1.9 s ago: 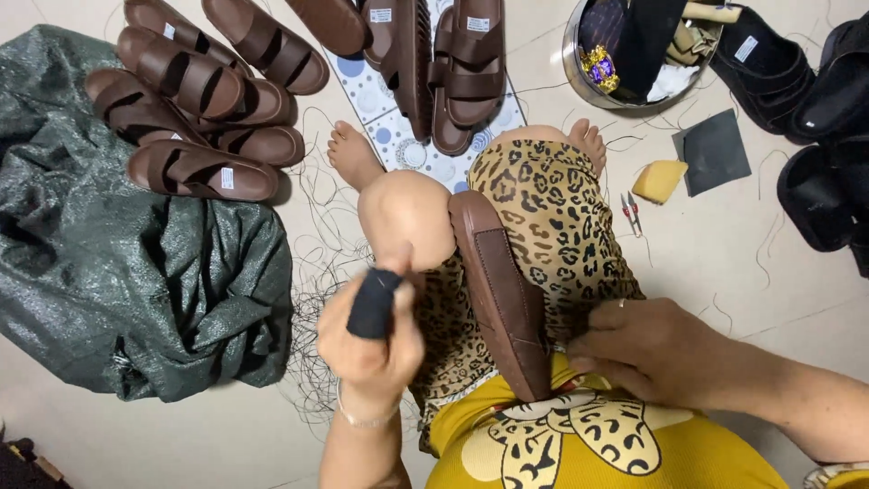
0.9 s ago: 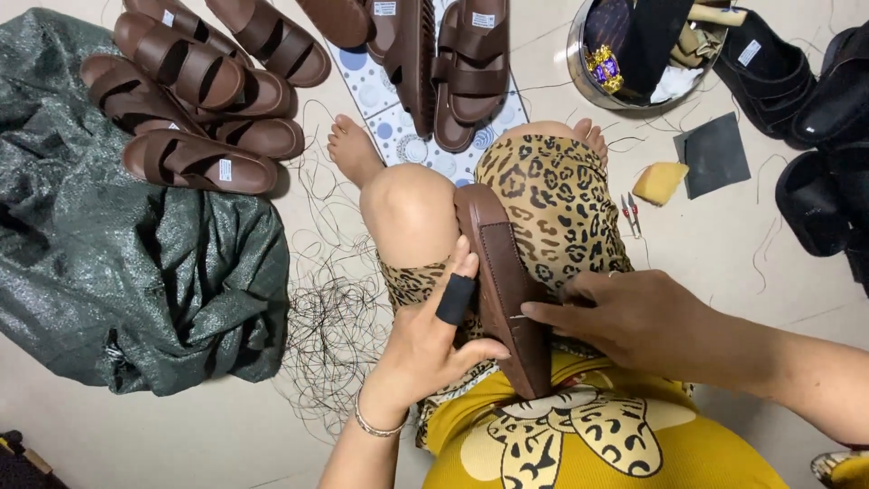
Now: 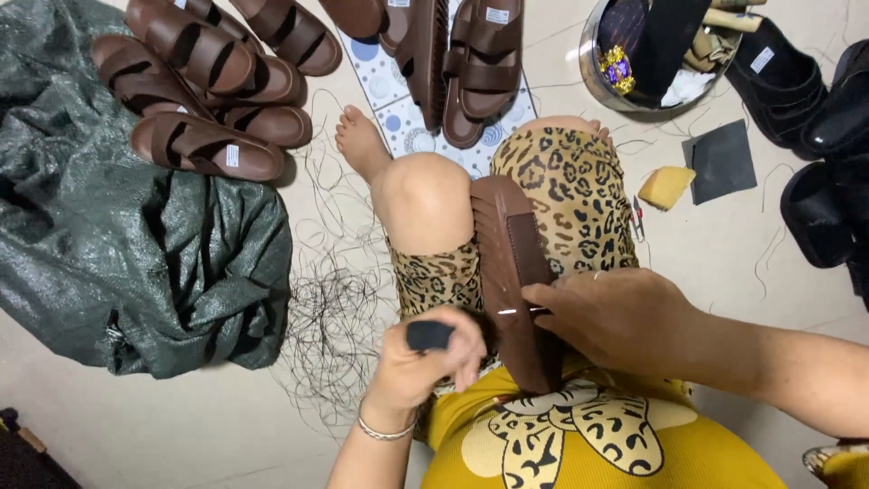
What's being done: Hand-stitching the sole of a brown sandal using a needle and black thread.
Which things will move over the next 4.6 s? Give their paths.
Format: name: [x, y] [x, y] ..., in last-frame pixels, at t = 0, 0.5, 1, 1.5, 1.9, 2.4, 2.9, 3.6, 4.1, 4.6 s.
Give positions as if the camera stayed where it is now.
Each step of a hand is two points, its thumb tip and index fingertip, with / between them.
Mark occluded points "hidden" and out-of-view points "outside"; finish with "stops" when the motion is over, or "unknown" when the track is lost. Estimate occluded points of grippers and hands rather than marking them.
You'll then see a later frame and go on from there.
stitching awl needle: [527, 311] [597, 308] [600, 305] outside [797, 147] [699, 199] [547, 304] [520, 302] [627, 286] [617, 290]
black stitching thread: hidden [440, 313] [538, 325] [547, 309] [400, 269] [408, 273] hidden hidden [478, 305] [544, 307]
left hand: [462, 355]/[480, 341] [432, 328]/[422, 308] [552, 358]/[544, 374] [461, 353]/[431, 385] [417, 272]/[406, 269] [285, 220]/[288, 239] [514, 339]/[473, 243] [498, 331]/[467, 274] [467, 317]/[466, 317] [508, 370]/[494, 391]
right hand: [543, 324]/[532, 294] [592, 330]/[578, 314] [561, 323]/[535, 326] [813, 93]/[809, 94] [591, 360]/[581, 357] [648, 218]/[643, 215] [582, 323]/[534, 296] [534, 310]/[527, 289] [664, 285]/[605, 271] [572, 308]/[566, 299]

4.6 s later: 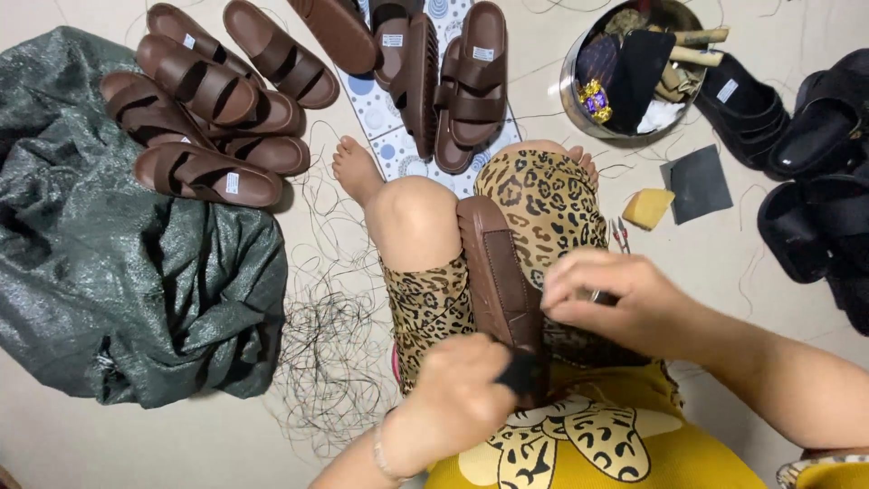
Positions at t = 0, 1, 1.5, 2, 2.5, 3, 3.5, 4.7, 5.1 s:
stitching awl needle: [597, 295] hidden hidden [643, 219] [529, 307] [505, 304] [619, 278] hidden [722, 130]
black stitching thread: [530, 312] hidden hidden [393, 292] [427, 298] [468, 305] [471, 300] [512, 367] [522, 302]
left hand: [497, 375]/[482, 395] [475, 353]/[442, 373] [376, 229]/[381, 209] [274, 240]/[268, 261] [501, 341]/[452, 238] [479, 324]/[455, 288] [444, 303]/[437, 289] [518, 403]/[499, 413] [459, 343]/[458, 361]
right hand: [556, 313]/[550, 305] [732, 218]/[676, 216] [575, 346]/[561, 343] [608, 242]/[597, 206] [567, 328]/[517, 302] [519, 309]/[509, 285] [648, 286]/[595, 259] [532, 321]/[512, 332] [681, 128]/[679, 122]

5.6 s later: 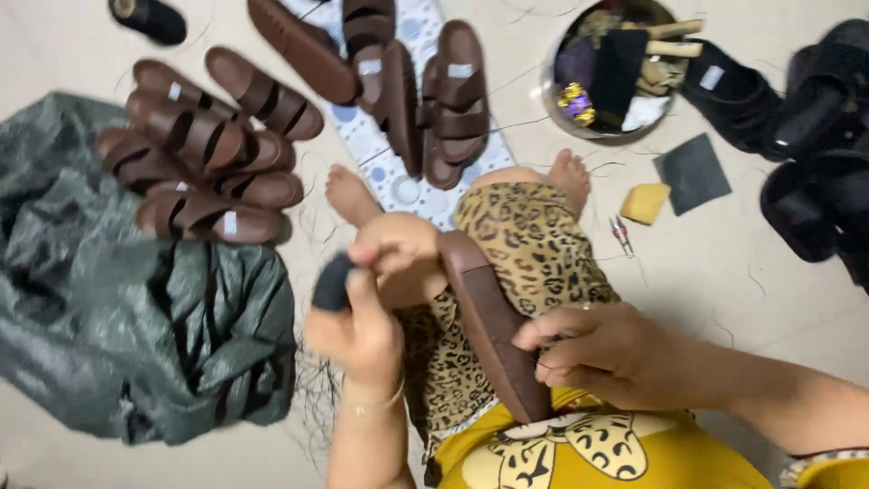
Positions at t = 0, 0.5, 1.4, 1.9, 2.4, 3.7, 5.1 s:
stitching awl needle: [660, 188] [628, 223] [542, 290] [496, 326] [561, 299] [576, 270] hidden
black stitching thread: [451, 326] [390, 319] hidden hidden [516, 325] [513, 319] [375, 271]
left hand: [363, 270]/[359, 271] [282, 274]/[273, 273] [491, 356]/[438, 281] [468, 339]/[471, 318] [487, 358]/[471, 378] [541, 402]/[510, 407] [372, 281]/[396, 272]
right hand: [557, 370]/[550, 379] [603, 239]/[585, 196] [505, 325]/[500, 327] [532, 329]/[496, 306] [534, 318]/[546, 332] [539, 285]/[529, 272] [545, 352]/[553, 355]

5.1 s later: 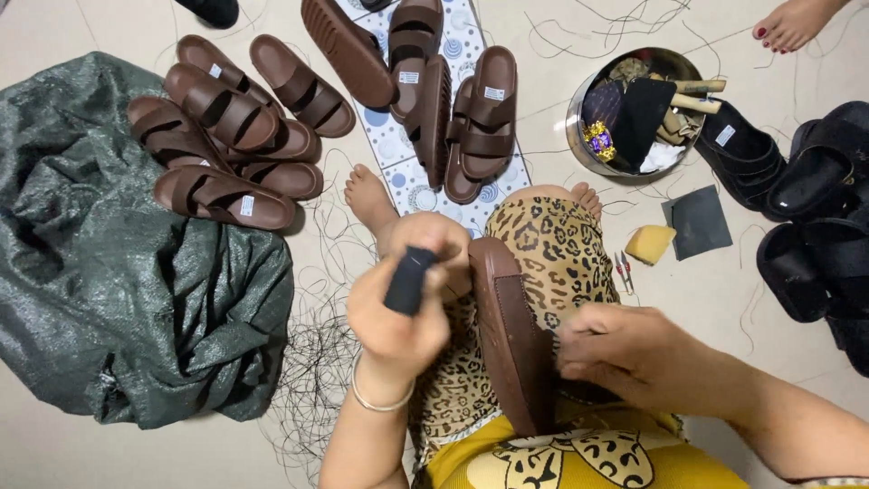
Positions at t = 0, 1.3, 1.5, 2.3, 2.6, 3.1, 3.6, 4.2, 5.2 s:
stitching awl needle: hidden [551, 323] [534, 320] [526, 324] [636, 300] [587, 298] [670, 246] [773, 179] [658, 240]
black stitching thread: [418, 261] hidden hidden hidden [503, 303] [543, 312] [543, 349] [530, 319] [412, 288]
left hand: [428, 265]/[445, 263] [511, 362]/[466, 265] [513, 362]/[468, 267] [494, 342]/[492, 343] [441, 324]/[442, 308] [531, 373]/[529, 385] [550, 404]/[530, 405] [480, 352]/[469, 346] [316, 218]/[317, 228]
right hand: [568, 362]/[574, 367] [589, 355]/[527, 320] [574, 342]/[528, 319] [545, 336]/[519, 304] [618, 327]/[583, 292] [545, 313]/[544, 313] [555, 336]/[558, 350] [725, 166]/[721, 171] [623, 252]/[614, 231]

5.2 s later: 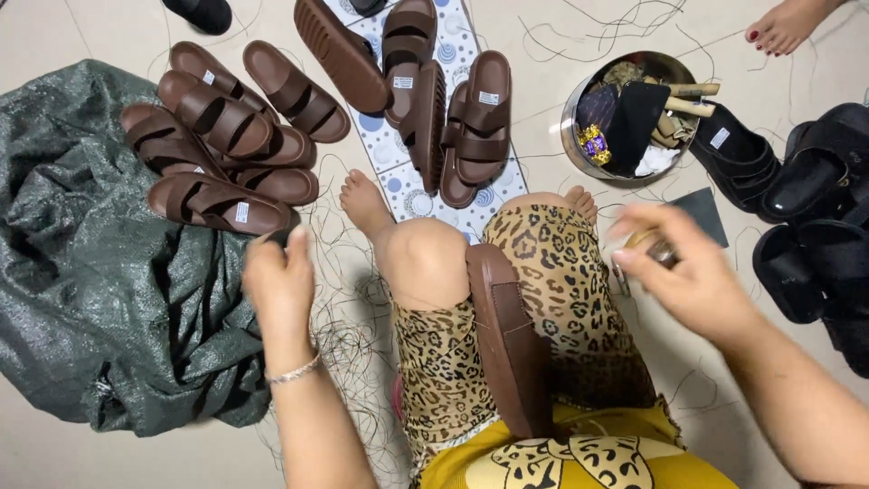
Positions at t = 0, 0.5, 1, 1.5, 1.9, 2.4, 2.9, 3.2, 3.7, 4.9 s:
stitching awl needle: [654, 247] [539, 321] [545, 321] [512, 323] [511, 322] [643, 267] [567, 303] [567, 302] [567, 300] [571, 310]
black stitching thread: [407, 296] [427, 306] [448, 316] [470, 328] [495, 324] [514, 322] [518, 322] [510, 355] [520, 326] [524, 331]
left hand: [311, 226]/[313, 235] [499, 364]/[467, 260] [498, 361]/[468, 262] [465, 347]/[453, 331] [489, 352]/[487, 347] [384, 320]/[368, 299] [524, 356]/[521, 374] [553, 411]/[521, 419] [518, 364]/[520, 389] [527, 371]/[520, 397]
right hand: [619, 260]/[610, 238] [561, 343]/[525, 318] [580, 350]/[524, 318] [521, 334]/[508, 301] [545, 337]/[519, 308] [624, 284]/[604, 255] [528, 323]/[525, 331] [517, 335]/[496, 338] [535, 321]/[514, 322] [533, 324]/[522, 327]

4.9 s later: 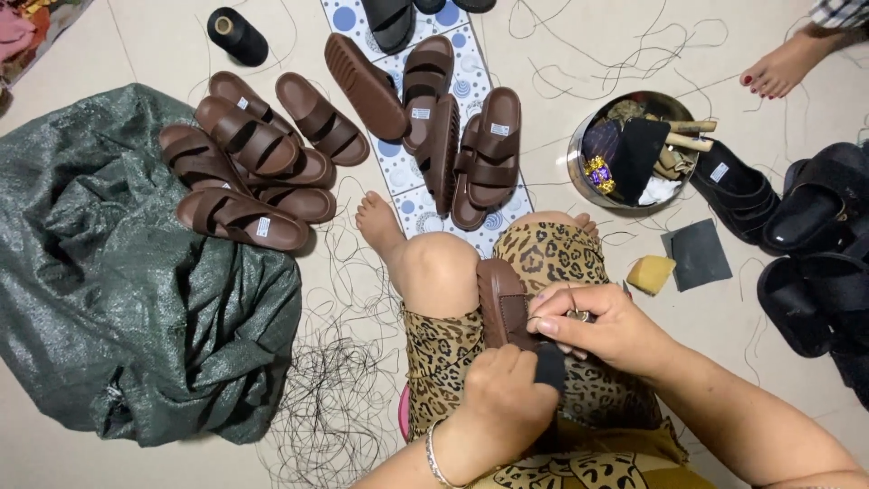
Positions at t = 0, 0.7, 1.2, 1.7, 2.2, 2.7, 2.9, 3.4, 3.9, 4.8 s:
brown sandal: [512, 337] [512, 337] [512, 337] [512, 337] [512, 337] [518, 341] [519, 341] [515, 352] [520, 347] [517, 356]
stitching awl needle: [577, 312] [574, 330] [602, 319] [596, 335] [643, 256] [545, 320] [551, 319] [519, 319] stops
black stitching thread: [532, 333] [473, 331] [561, 320] [482, 293] [436, 288] hidden hidden hidden hidden [484, 325]
left hand: [535, 372]/[528, 397] [442, 347]/[456, 328] [461, 325]/[462, 302] [473, 284]/[474, 264] [346, 220]/[351, 239] [508, 365]/[483, 262] [510, 363]/[486, 260] [499, 349]/[476, 292] [512, 386]/[507, 380] [486, 343]/[490, 332]
right hand: [541, 325]/[530, 328] [538, 347]/[548, 356] [577, 337]/[567, 344] [560, 353]/[560, 352] [600, 270]/[596, 252] [567, 339]/[531, 319] [589, 344]/[534, 319] [523, 328]/[516, 310] [564, 338]/[527, 309] [528, 327]/[527, 305]

